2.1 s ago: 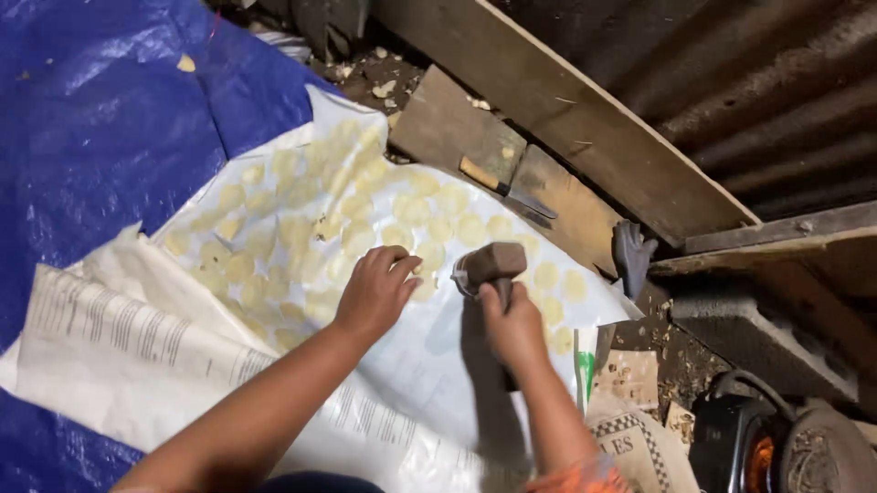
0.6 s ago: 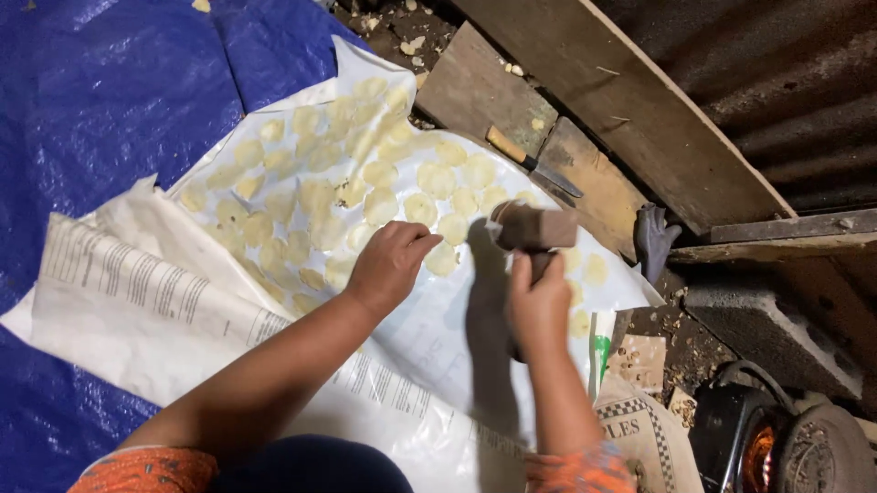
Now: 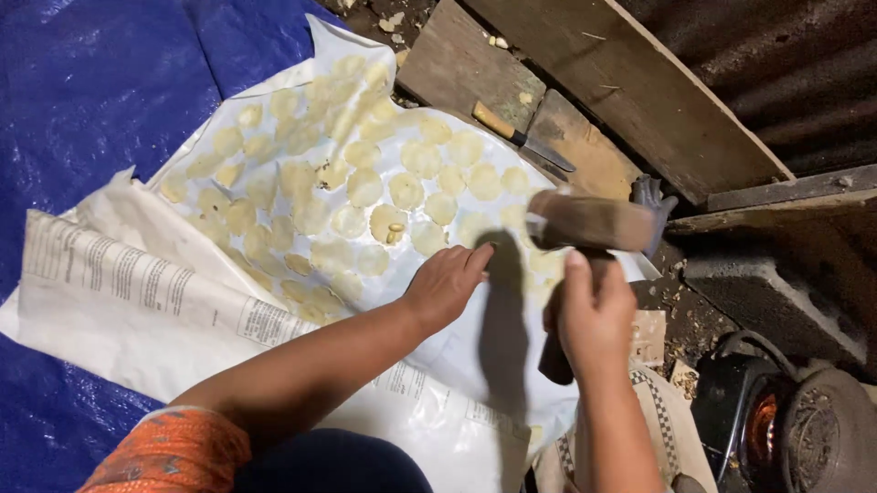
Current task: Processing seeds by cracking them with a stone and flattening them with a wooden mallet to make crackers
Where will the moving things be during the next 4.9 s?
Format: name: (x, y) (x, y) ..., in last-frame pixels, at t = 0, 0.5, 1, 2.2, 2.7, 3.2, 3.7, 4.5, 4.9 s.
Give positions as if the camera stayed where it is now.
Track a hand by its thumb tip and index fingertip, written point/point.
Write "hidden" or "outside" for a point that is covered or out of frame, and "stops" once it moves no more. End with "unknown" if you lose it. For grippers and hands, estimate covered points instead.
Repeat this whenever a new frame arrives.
mallet with dark wooden handle: (584, 251) (526, 270) (587, 288) (517, 282) (475, 292) (484, 253) (500, 258) (486, 376) (479, 375)
white plastic sheet with yellow crackers: (391, 226) (391, 226) (391, 226) (391, 226) (391, 226) (391, 226) (391, 226) (419, 245) (429, 244)
left hand: (480, 271)/(489, 251) (401, 235)/(405, 224) (468, 260)/(468, 258) (445, 269)/(446, 260) (397, 248)/(399, 227) (390, 230)/(392, 216) (359, 224)/(363, 213) (433, 119)/(432, 110) (429, 137)/(423, 92)
right hand: (570, 265)/(574, 280) (509, 289)/(523, 309) (561, 310)/(571, 326) (500, 290)/(515, 307) (461, 295)/(485, 302) (467, 265)/(490, 277) (478, 269)/(497, 278) (476, 398)/(487, 372) (471, 391)/(482, 381)

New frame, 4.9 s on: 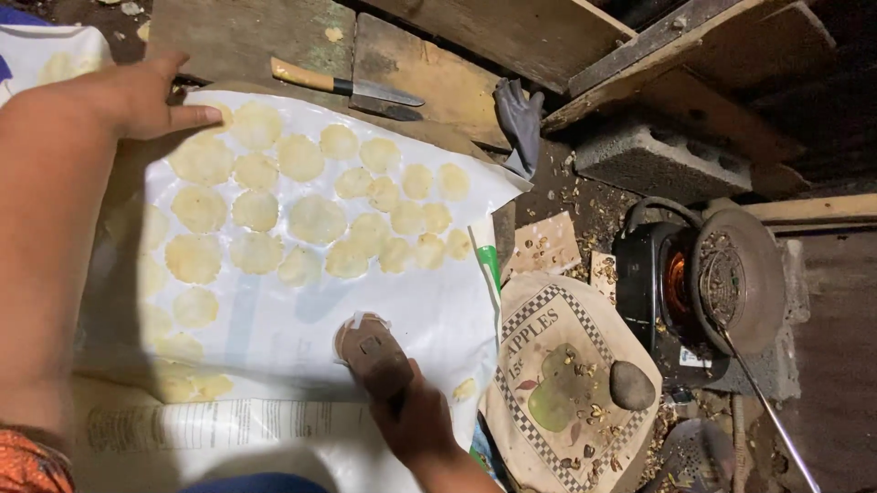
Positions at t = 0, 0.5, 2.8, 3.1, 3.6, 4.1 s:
mallet with dark wooden handle: (382, 367) (381, 329) (409, 258) stops
white plastic sheet with yellow crackers: (274, 249) (240, 248) (362, 254) stops
left hand: (219, 123)/(187, 69) (245, 194)/(196, 138) (429, 394)/(441, 351) (677, 394)/(676, 366) (576, 330)/(584, 340) (597, 399)/(598, 391)
right hand: (380, 386)/(391, 369) (372, 366)/(384, 330) (711, 259)/(711, 268) (698, 267)/(698, 275) (612, 355)/(608, 338) (623, 396)/(641, 371)

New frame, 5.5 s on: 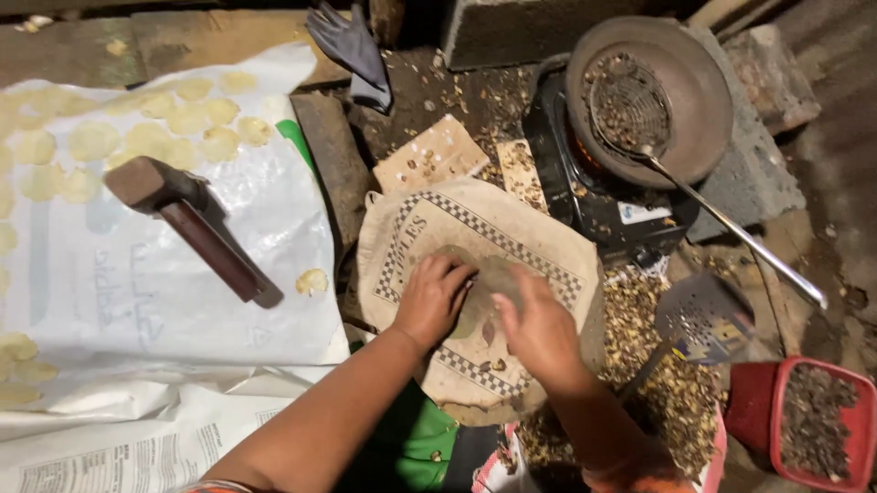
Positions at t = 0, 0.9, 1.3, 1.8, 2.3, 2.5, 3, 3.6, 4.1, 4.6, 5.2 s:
round grey stone: (500, 281) (499, 271) (505, 263) (512, 265) (496, 265) (498, 284) (499, 264) (469, 264) (491, 277) (488, 265) (452, 266)
left hand: (470, 284)/(474, 268) (463, 277)/(466, 261) (466, 277)/(467, 263) (473, 276)/(474, 264) (465, 271)/(465, 263) (473, 276)/(468, 266) (457, 273)/(463, 256) (452, 276)/(453, 250) (458, 272)/(454, 265) (440, 276)/(452, 262) (448, 294)/(434, 248)
right hand: (500, 294)/(514, 267) (494, 277)/(510, 250) (502, 261)/(516, 244) (503, 274)/(517, 251) (490, 273)/(503, 249) (494, 291)/(509, 270) (492, 274)/(508, 252) (471, 288)/(478, 251) (483, 293)/(490, 263) (483, 272)/(497, 247) (456, 284)/(463, 249)

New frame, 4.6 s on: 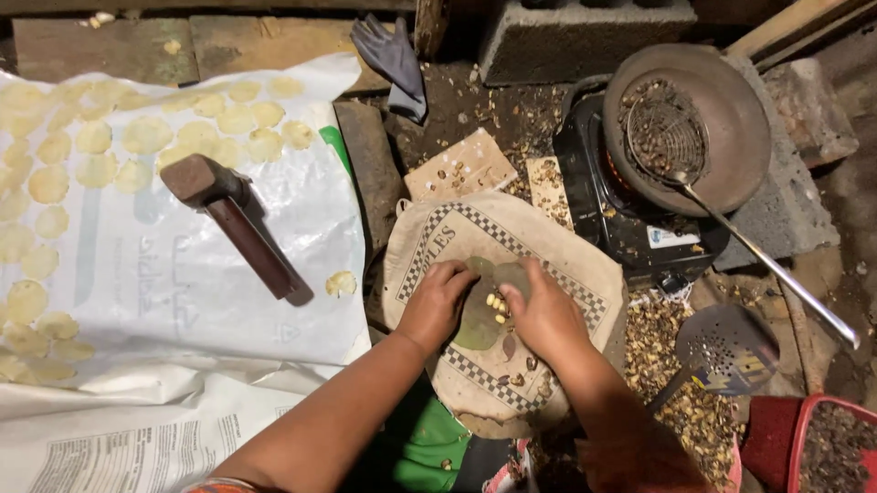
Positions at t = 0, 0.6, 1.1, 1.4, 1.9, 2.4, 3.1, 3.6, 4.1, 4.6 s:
round grey stone: (513, 281) (478, 278) (491, 283) (581, 301) (576, 295) (535, 283) (589, 317) stops
left hand: (464, 288)/(476, 275) (471, 306)/(460, 260) (473, 315)/(470, 269) (490, 317)/(499, 293) (529, 301)/(521, 279) (524, 302)/(521, 272) (474, 328)/(491, 321) (511, 316)/(514, 306) (476, 354)/(480, 355) (472, 317)/(485, 324)
right hand: (508, 287)/(522, 263) (480, 298)/(488, 263) (485, 297)/(504, 267) (567, 312)/(589, 282) (568, 306)/(589, 281) (544, 298)/(549, 270) (525, 303)/(526, 295) (522, 339)/(526, 332) (530, 323)/(533, 322) (527, 329)/(526, 326)

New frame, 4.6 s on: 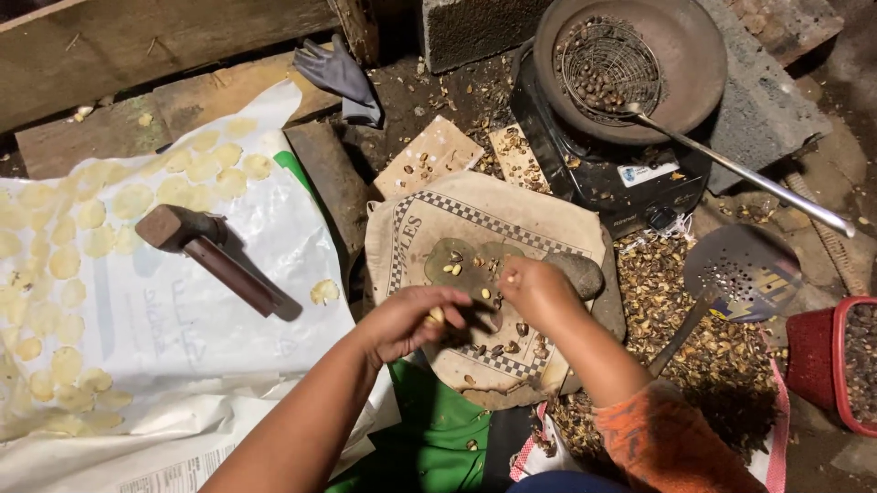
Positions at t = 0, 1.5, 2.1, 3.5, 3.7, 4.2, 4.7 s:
mallet with dark wooden handle: (201, 251) (201, 251) (260, 243) (215, 202) (137, 132) (162, 197) (178, 210)
left hand: (443, 294)/(460, 298) (172, 144)/(203, 125) (231, 226)/(232, 223) (191, 235)/(188, 216) (207, 220)/(186, 192) (187, 236)/(177, 218) (149, 264)/(145, 257)
right hand: (504, 296)/(505, 293) (282, 260)/(286, 233) (256, 255)/(296, 236) (220, 218)/(259, 201) (156, 170)/(193, 154) (169, 213)/(211, 200) (180, 218)/(227, 194)

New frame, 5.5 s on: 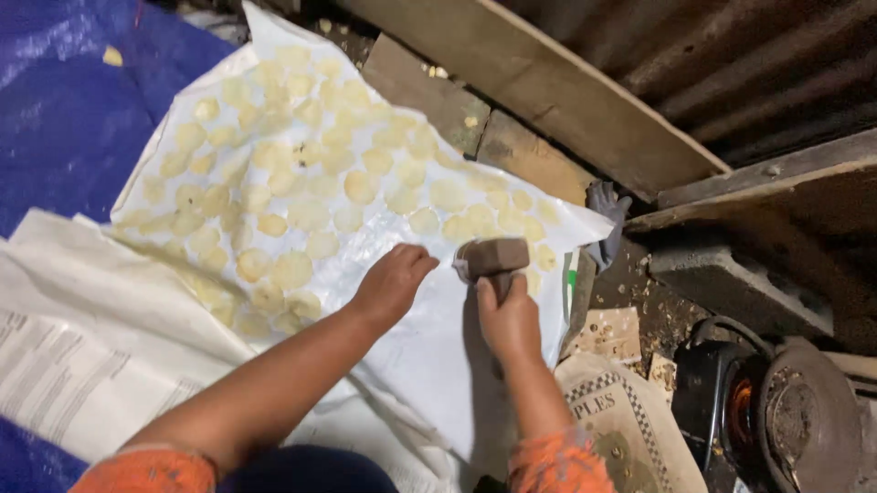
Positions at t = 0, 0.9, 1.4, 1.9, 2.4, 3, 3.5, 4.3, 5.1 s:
mallet with dark wooden handle: (496, 275) (479, 264) (460, 264) (455, 285) stops
wire strainer with long metal handle: (791, 459) (791, 459) (791, 459) (791, 459) (787, 453) (847, 473) outside outside outside
left hand: (437, 269)/(435, 264) (408, 261)/(419, 251) (399, 250)/(405, 222) (373, 228)/(377, 198) outside (645, 471)/(663, 443) outside/(661, 437) outside/(667, 489) outside/(658, 477)
right hand: (484, 284)/(509, 288) (465, 275)/(493, 274) (451, 277)/(482, 269) outside outside outside outside outside outside

